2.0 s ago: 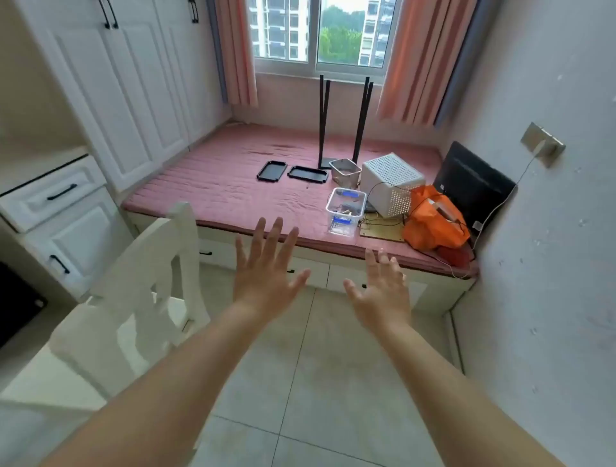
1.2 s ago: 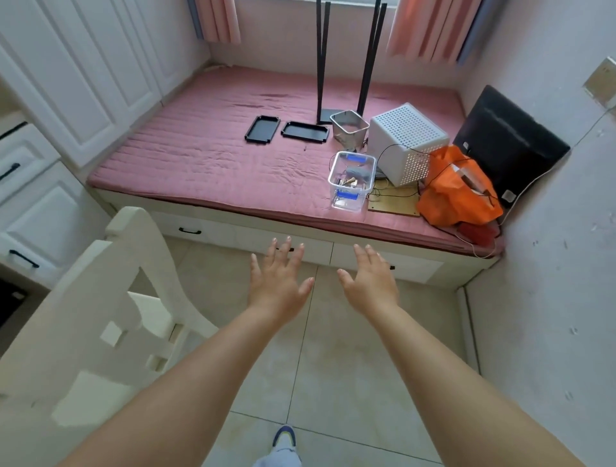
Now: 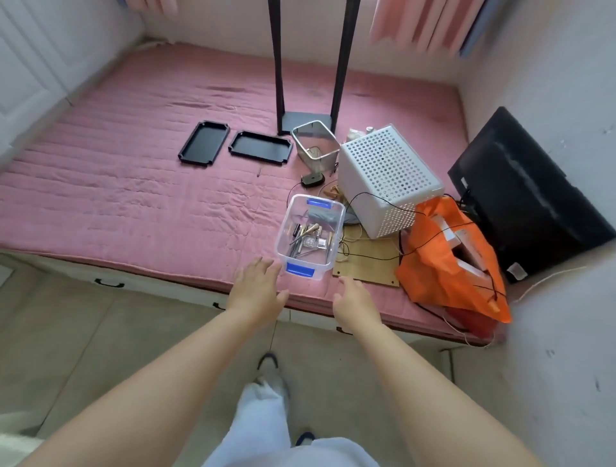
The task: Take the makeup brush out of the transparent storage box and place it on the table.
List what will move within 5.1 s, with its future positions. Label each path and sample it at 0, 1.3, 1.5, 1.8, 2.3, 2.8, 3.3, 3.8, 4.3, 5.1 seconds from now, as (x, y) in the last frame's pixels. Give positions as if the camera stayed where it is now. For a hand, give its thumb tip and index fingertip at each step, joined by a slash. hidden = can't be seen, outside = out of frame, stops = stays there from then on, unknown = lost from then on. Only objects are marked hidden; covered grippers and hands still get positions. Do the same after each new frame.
bunch of thin makeup brushes: (328, 245) (328, 245) (328, 245) (328, 245) (327, 247) (326, 247) (320, 252) (315, 254) (318, 255) (326, 245)
black lipstick: (295, 231) (295, 231) (295, 231) (295, 231) (295, 231) (295, 231) (296, 231) (298, 232) (299, 231) (314, 230)
left hand: (288, 287)/(281, 260) (302, 230)/(297, 230) (300, 231)/(297, 235) (299, 242)/(298, 240) (302, 248)/(296, 245) (304, 245)/(298, 247) (301, 238)/(296, 240) (299, 239)/(295, 237) (304, 237)/(296, 236) (311, 231)/(310, 235)
right hand: (339, 293)/(339, 275) (306, 249)/(306, 256) (307, 248)/(313, 255) (314, 252)/(318, 257) (322, 257)/(326, 254) (325, 251)/(327, 253) (317, 249)/(319, 258) (311, 256)/(315, 260) (315, 256)/(318, 263) (320, 243)/(314, 246)

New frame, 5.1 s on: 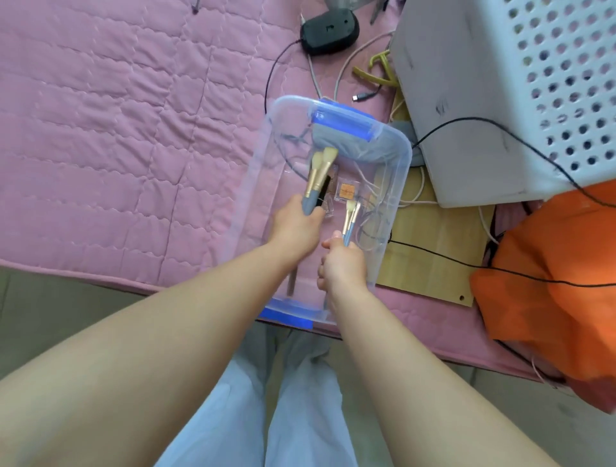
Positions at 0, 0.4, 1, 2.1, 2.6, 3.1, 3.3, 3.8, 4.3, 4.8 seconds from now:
bunch of large makeup brushes and cosmetic pencils: (310, 200) (220, 188) hidden hidden hidden hidden hidden hidden hidden hidden
bunch of thin makeup brushes: (347, 234) (330, 218) hidden hidden hidden hidden hidden hidden hidden hidden
black lipstick: (323, 191) (257, 154) hidden hidden hidden hidden hidden hidden hidden hidden
left hand: (316, 203)/(312, 209) (255, 188)/(246, 220) unknown
right hand: (335, 231)/(321, 245) (301, 223)/(276, 232) unknown

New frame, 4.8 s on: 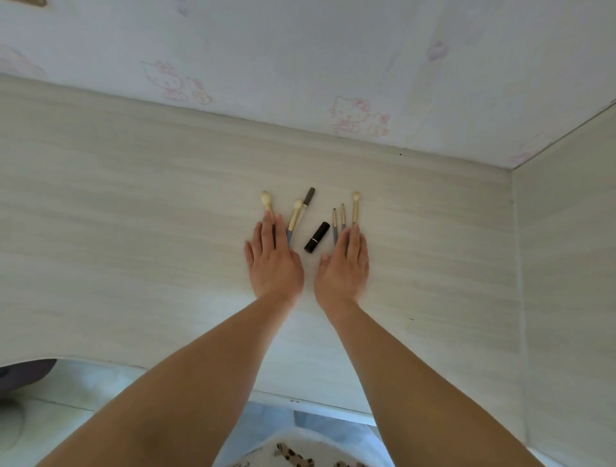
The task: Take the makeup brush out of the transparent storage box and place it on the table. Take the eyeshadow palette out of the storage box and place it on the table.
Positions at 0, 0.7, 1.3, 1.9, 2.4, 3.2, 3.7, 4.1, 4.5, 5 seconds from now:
bunch of large makeup brushes and cosmetic pencils: (288, 223) (286, 225) (279, 220) (272, 244) stops
bunch of thin makeup brushes: (346, 226) (335, 223) (325, 221) (321, 232) stops
black lipstick: (317, 237) (315, 226) (306, 223) stops
left hand: (284, 245)/(272, 211) (295, 241)/(291, 210) (290, 242)/(282, 208) (356, 314)/(360, 270) outside outside unknown
right hand: (330, 250)/(353, 223) (312, 256)/(327, 225) (311, 256)/(322, 223) (384, 316)/(412, 279) outside outside unknown

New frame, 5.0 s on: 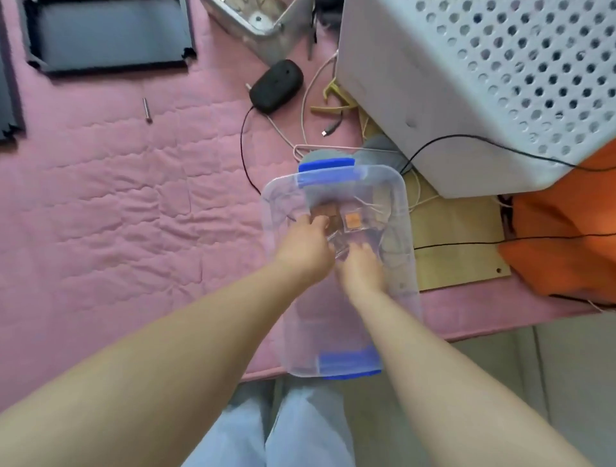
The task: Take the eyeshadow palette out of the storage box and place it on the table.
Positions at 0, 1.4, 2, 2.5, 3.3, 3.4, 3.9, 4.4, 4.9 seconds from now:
brown eyeshadow palette: (326, 215) (329, 216) (121, 296) hidden hidden hidden hidden outside outside
small clear orange eyeshadow case: (353, 221) hidden (243, 328) hidden hidden hidden hidden hidden outside
small clear mauve eyeshadow case: (338, 243) (339, 257) (250, 317) hidden hidden hidden hidden hidden outside
left hand: (325, 239)/(324, 216) (333, 221)/(324, 219) (160, 290)/(140, 268) unknown
right hand: (345, 259)/(348, 244) (336, 262)/(350, 255) (250, 284)/(238, 317) unknown

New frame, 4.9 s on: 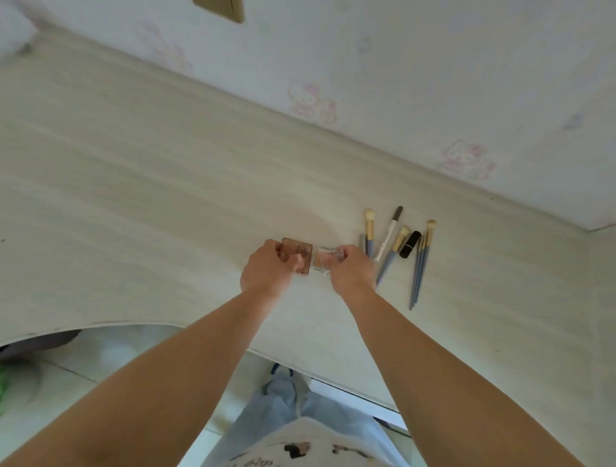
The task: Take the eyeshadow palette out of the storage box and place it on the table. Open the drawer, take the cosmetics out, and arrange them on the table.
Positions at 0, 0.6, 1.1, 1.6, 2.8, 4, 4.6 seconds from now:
small clear mauve eyeshadow case: (333, 257) (327, 294) stops
white drawer with black handle: (366, 407) (366, 407) (366, 407) (401, 427) outside outside outside
left hand: (296, 253)/(280, 248) (294, 257)/(275, 248) (347, 346)/(342, 344) (352, 425)/(363, 397) (330, 449)/(340, 431) outside outside
right hand: (332, 250)/(336, 245) (332, 284)/(344, 278) (382, 359)/(380, 355) (414, 455)/(416, 422) outside outside outside

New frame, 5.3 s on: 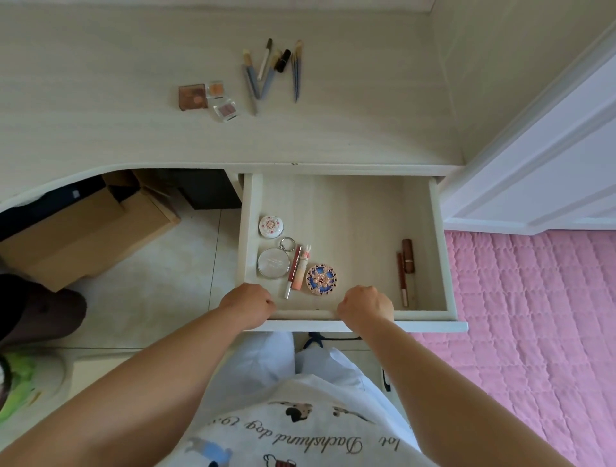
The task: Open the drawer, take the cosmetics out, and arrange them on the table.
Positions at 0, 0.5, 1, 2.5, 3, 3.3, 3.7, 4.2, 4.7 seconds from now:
small clear mauve eyeshadow case: (226, 110) (226, 110) (226, 110) (226, 110) (226, 110) (226, 110) (226, 110) (190, 93) (187, 83)
white drawer with black handle: (337, 325) (339, 299) stops
round clear compact with key ring: (273, 263) (273, 263) (274, 238) (280, 232) (240, 94) (246, 88) (243, 83) (228, 89) (229, 84)
red cosmetic pencil and peach lip gloss bunch: (297, 270) (297, 270) (292, 248) (306, 222) (282, 88) (280, 84) (272, 86) (268, 88) (265, 84)
ornate blue and gold round compact: (321, 279) (321, 279) (314, 259) hidden hidden hidden hidden hidden hidden
left hand: (263, 301)/(260, 312) (278, 270)/(282, 271) (278, 252)/(288, 247) (289, 253)/(292, 235) (267, 108)/(260, 104) (263, 101)/(259, 97) (257, 92)/(255, 97) (239, 95)/(244, 106) (240, 87)/(246, 100)
right hand: (355, 303)/(351, 311) (348, 298)/(342, 303) (301, 271)/(306, 270) (310, 243)/(312, 247) (289, 113)/(293, 120) (285, 110)/(290, 121) (280, 111)/(290, 119) (277, 114)/(290, 117) (274, 107)/(287, 112)

